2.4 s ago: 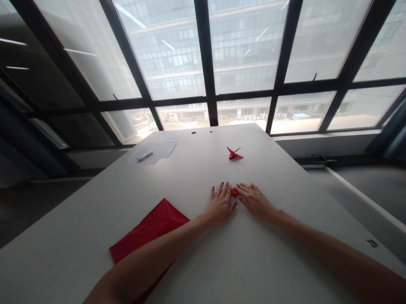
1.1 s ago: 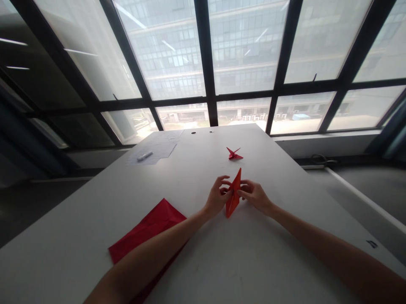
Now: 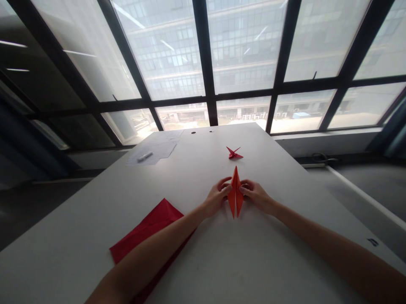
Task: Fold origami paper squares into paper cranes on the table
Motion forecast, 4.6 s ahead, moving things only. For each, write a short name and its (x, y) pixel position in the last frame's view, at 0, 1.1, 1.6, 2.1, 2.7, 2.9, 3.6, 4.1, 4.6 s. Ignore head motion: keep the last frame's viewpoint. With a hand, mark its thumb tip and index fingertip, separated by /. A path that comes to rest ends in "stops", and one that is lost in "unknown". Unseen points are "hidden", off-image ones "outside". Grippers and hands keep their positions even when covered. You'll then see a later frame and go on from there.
orange partly folded paper crane: (235, 193) (236, 195) (237, 197) (239, 208) (230, 185) (231, 185) (238, 191) stops
left hand: (231, 185)/(233, 178) (235, 188)/(238, 187) (236, 189)/(238, 191) (222, 177)/(230, 180) (226, 181)/(229, 182) (227, 182)/(229, 182) (236, 190)/(240, 189) (239, 191)/(241, 190) (241, 194)/(242, 194)
right hand: (240, 188)/(237, 185) (237, 191)/(236, 193) (235, 196)/(235, 201) (235, 206)/(239, 210) (236, 193)/(232, 190) (238, 192)/(237, 189) (247, 184)/(244, 172) (237, 189)/(238, 190) (237, 190)/(236, 190)

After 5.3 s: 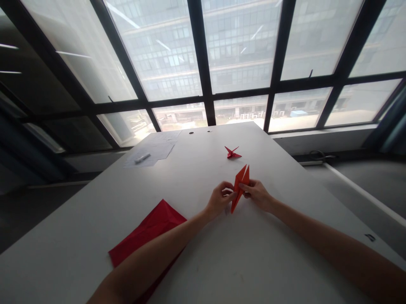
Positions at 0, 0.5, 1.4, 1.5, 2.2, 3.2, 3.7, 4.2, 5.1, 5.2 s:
orange partly folded paper crane: (240, 187) (241, 184) (242, 184) (242, 184) (241, 182) (236, 182) (236, 184) (235, 183) (233, 184) (232, 184)
left hand: (239, 193)/(234, 190) (234, 192)/(233, 192) (231, 191)/(234, 193) (232, 190)/(234, 192) (238, 191)/(235, 191) (233, 190)/(232, 184) (238, 193)/(235, 190) (233, 187)/(231, 178) (235, 188)/(236, 182) (235, 189)/(236, 182)

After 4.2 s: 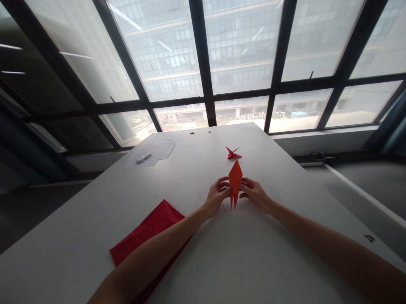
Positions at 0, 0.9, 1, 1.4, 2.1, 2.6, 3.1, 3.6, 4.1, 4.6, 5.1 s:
orange partly folded paper crane: (235, 183) (233, 185) (232, 184) (231, 185) (232, 186) (226, 183) (227, 184) (230, 181) (229, 182) (233, 187) (236, 185)
left hand: (233, 187)/(231, 179) (235, 188)/(236, 183) (236, 189)/(236, 183) (235, 190)/(234, 184) (235, 189)/(236, 187) (227, 183)/(228, 182) (229, 183)/(229, 184) (232, 185)/(230, 180) (231, 186)/(231, 180) stops
right hand: (239, 185)/(235, 180) (237, 185)/(238, 187) (236, 186)/(235, 188) (235, 190)/(236, 190) (236, 188)/(238, 191) (235, 191)/(233, 187) (238, 188)/(236, 190) (238, 190)/(237, 191) (238, 193)/(232, 191) (238, 186)/(237, 181) (239, 186)/(239, 185)

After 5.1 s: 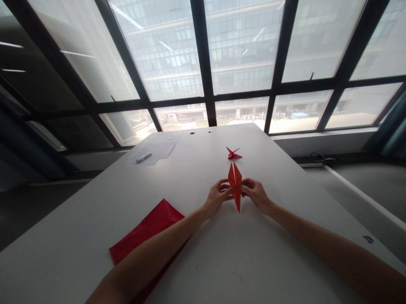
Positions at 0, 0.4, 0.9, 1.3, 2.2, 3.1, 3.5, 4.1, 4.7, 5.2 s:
left hand: (234, 188)/(233, 182) (237, 190)/(236, 190) (238, 192)/(236, 191) (239, 193)/(238, 187) (239, 192)/(239, 193) (232, 185)/(234, 186) (237, 192)/(236, 186) (237, 190)/(237, 188) (239, 195)/(238, 187) (233, 186)/(236, 185)

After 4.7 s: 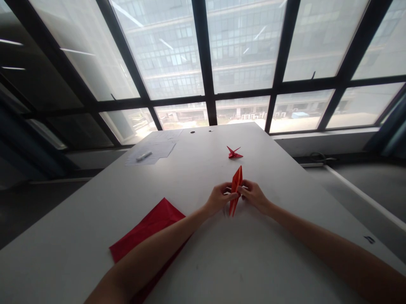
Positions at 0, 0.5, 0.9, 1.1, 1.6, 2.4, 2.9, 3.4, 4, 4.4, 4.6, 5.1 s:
left hand: (240, 194)/(239, 186) (234, 185)/(237, 184) (235, 186)/(232, 184) (234, 186)/(233, 186) (237, 192)/(233, 188) (239, 192)/(238, 183) (238, 190)/(238, 186) (231, 184)/(229, 180) (239, 192)/(239, 193) (235, 186)/(234, 186) (237, 189)/(235, 188) (236, 188)/(236, 189)
right hand: (237, 187)/(236, 187) (239, 186)/(240, 178) (239, 185)/(241, 185) (238, 185)/(238, 188) (237, 187)/(237, 190) (239, 184)/(239, 186) (240, 184)/(242, 187) (238, 186)/(238, 187) (240, 184)/(240, 185) (238, 187)/(235, 187) stops

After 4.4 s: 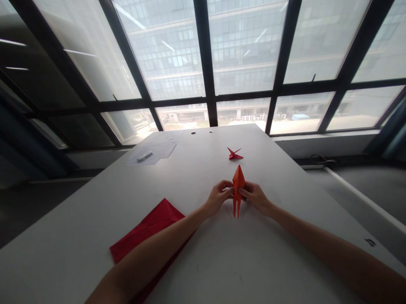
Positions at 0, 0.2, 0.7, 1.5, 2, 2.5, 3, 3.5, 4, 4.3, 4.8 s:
orange partly folded paper crane: (238, 188) (237, 190) (239, 191) (235, 193) (234, 188) (238, 181) (237, 198) (236, 199) (236, 199) (236, 197) (239, 192)
left hand: (235, 187)/(234, 187) (237, 191)/(236, 189) (236, 189)/(237, 190) (235, 189)/(238, 190) (228, 182)/(227, 181) (226, 182)/(230, 183) (236, 190)/(235, 188) (236, 191)/(235, 184) (235, 188)/(235, 187) (236, 190)/(236, 186) (234, 190)/(234, 182)
right hand: (238, 188)/(236, 188) (237, 189)/(236, 188) (236, 190)/(236, 188) (237, 190)/(237, 196) (244, 185)/(238, 188) (247, 179)/(246, 181) (239, 186)/(239, 190) (238, 188)/(238, 191) (238, 189)/(238, 189) (238, 188)/(237, 187) (241, 185)/(240, 185)

